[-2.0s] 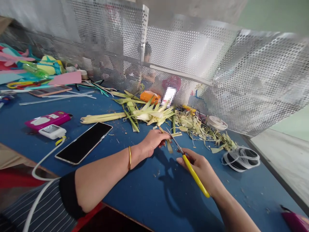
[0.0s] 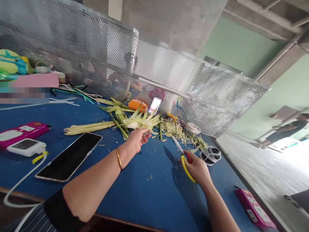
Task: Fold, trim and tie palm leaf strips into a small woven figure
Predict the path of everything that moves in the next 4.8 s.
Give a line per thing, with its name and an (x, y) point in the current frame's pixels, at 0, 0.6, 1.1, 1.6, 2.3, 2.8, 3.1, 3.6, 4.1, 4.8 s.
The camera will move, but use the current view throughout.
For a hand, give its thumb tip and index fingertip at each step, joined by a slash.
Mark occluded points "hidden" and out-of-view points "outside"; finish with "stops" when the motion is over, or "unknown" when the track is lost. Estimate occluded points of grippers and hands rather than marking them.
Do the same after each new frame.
scissors with yellow and red handles: (183, 157) (169, 154) (182, 158) (173, 146) (190, 158) (192, 164) stops
small woven palm leaf figure: (151, 133) (149, 132) (149, 133) (146, 132) (147, 133) (145, 130) (145, 130) (147, 131) (155, 136) (161, 146)
short palm leaf strip: hidden hidden hidden hidden (158, 142) (159, 142) (162, 136) (166, 126) (164, 135) (168, 140)
left hand: (149, 129)/(149, 129) (148, 130)/(148, 130) (148, 131)/(148, 131) (147, 129)/(146, 129) (147, 129)/(147, 129) (146, 126)/(146, 126) (144, 125)/(146, 126) (146, 127)/(147, 126) (159, 134)/(156, 133) (168, 141)/(164, 142)
right hand: (181, 157)/(183, 152) (166, 154)/(167, 152) (179, 157)/(179, 152) (171, 148)/(171, 144) (189, 158)/(191, 155) (161, 144)/(163, 146) (155, 139)/(156, 140) (166, 130)/(165, 130) (168, 136)/(166, 135) (166, 139)/(165, 143)

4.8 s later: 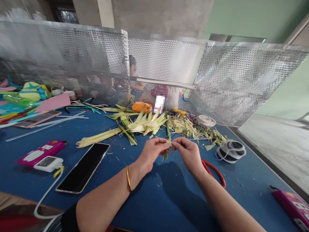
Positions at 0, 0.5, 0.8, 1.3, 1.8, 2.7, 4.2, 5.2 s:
scissors with yellow and red handles: (208, 168) (199, 163) (197, 162) (171, 157) (171, 160) (172, 161) (174, 159) (174, 162)
small woven palm leaf figure: (167, 148) (162, 140) (160, 139) (154, 134) (157, 135) (157, 138) (146, 133) (150, 137)
short palm leaf strip: (170, 143) (170, 136) (166, 135) hidden hidden hidden hidden hidden
left hand: (173, 143)/(169, 143) (165, 135)/(162, 135) (162, 134)/(159, 133) (156, 129)/(154, 129) (159, 131)/(157, 131) (160, 133)/(158, 133) (146, 124)/(145, 124) (152, 127)/(150, 127)
right hand: (172, 140)/(172, 144) (210, 172)/(206, 162) (208, 175)/(202, 160) (178, 165)/(169, 150) (169, 163)/(168, 155) (165, 164)/(166, 155) (179, 161)/(177, 153) (179, 163)/(175, 155)

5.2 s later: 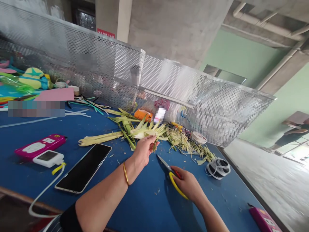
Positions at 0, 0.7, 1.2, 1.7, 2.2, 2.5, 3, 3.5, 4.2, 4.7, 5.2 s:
scissors with yellow and red handles: (172, 173) (185, 149) (188, 156) (183, 159) (173, 166) (174, 166) (174, 165) (173, 166) (184, 165) (181, 168) (180, 170)
small woven palm leaf figure: (154, 145) (162, 148) (171, 155) (158, 144) (154, 139) (155, 141) (155, 139) (155, 139) (157, 138) (162, 146) (164, 149)
left hand: (158, 136)/(156, 136) (167, 146)/(162, 142) (174, 150)/(170, 152) (161, 141)/(158, 138) (155, 135)/(154, 134) (157, 136)/(157, 134) (158, 136)/(157, 134) (158, 136)/(156, 134) (159, 139)/(158, 139) (164, 148)/(164, 147) (165, 153)/(167, 151)
right hand: (176, 175)/(172, 167) (177, 151)/(180, 145) (179, 154)/(182, 149) (175, 163)/(179, 150) (166, 171)/(166, 160) (168, 169)/(166, 159) (168, 169)/(166, 159) (167, 169)/(165, 160) (178, 170)/(177, 156) (175, 173)/(176, 158) (176, 174)/(175, 159)

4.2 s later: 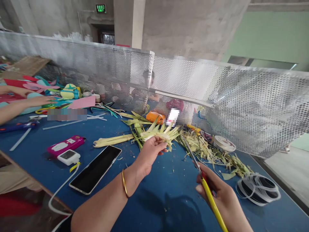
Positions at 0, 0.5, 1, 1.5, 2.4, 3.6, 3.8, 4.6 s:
scissors with yellow and red handles: (202, 177) (198, 181) (197, 182) (197, 182) (192, 184) (195, 188) stops
small woven palm leaf figure: (166, 141) (172, 151) (174, 154) (174, 156) (177, 150) (185, 160) (185, 157) (186, 160)
left hand: (169, 143)/(167, 142) (174, 154)/(175, 152) (176, 159)/(179, 157) (177, 160)/(180, 157) (180, 153)/(175, 148) (184, 155)/(183, 164) (185, 157)/(183, 163) (188, 168)/(186, 169)
right hand: (192, 183)/(192, 164) (189, 185)/(191, 167) (190, 187)/(190, 168) (192, 187)/(190, 170) (193, 176)/(191, 173) (185, 162)/(186, 158) (186, 161)/(188, 149) (184, 161)/(185, 163)

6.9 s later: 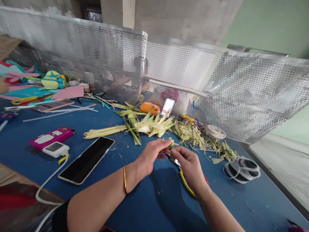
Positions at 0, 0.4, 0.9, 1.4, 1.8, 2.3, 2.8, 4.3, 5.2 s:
left hand: (173, 141)/(171, 146) (176, 145)/(173, 150) (172, 139)/(170, 145) (172, 144)/(169, 145) (170, 135)/(169, 143) (171, 138)/(169, 144) (174, 144)/(170, 147) stops
right hand: (171, 149)/(172, 157) (171, 152)/(170, 159) (171, 151)/(170, 157) (170, 153)/(169, 159) (172, 151)/(170, 158) (172, 150)/(170, 157) (169, 150)/(168, 157) (189, 142)/(186, 139) (185, 143)/(184, 142)

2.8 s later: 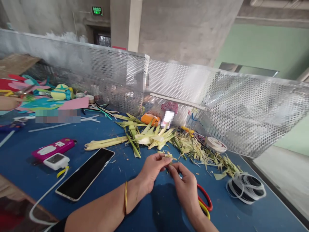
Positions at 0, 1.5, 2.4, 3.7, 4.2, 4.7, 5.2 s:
small woven palm leaf figure: (168, 158) (168, 158) (169, 158) (178, 164) (177, 161) (171, 157) (172, 157)
left hand: (175, 158)/(171, 161) (175, 159)/(172, 159) (173, 159)/(172, 159) (180, 164)/(179, 169) (181, 167)/(178, 166) (176, 161)/(174, 159) (173, 155)/(171, 159)
right hand: (170, 165)/(169, 172) (189, 157)/(187, 153) (186, 157)/(185, 156) (181, 160)/(182, 155) (184, 156)/(182, 154) (168, 168)/(167, 171) (171, 164)/(173, 173)

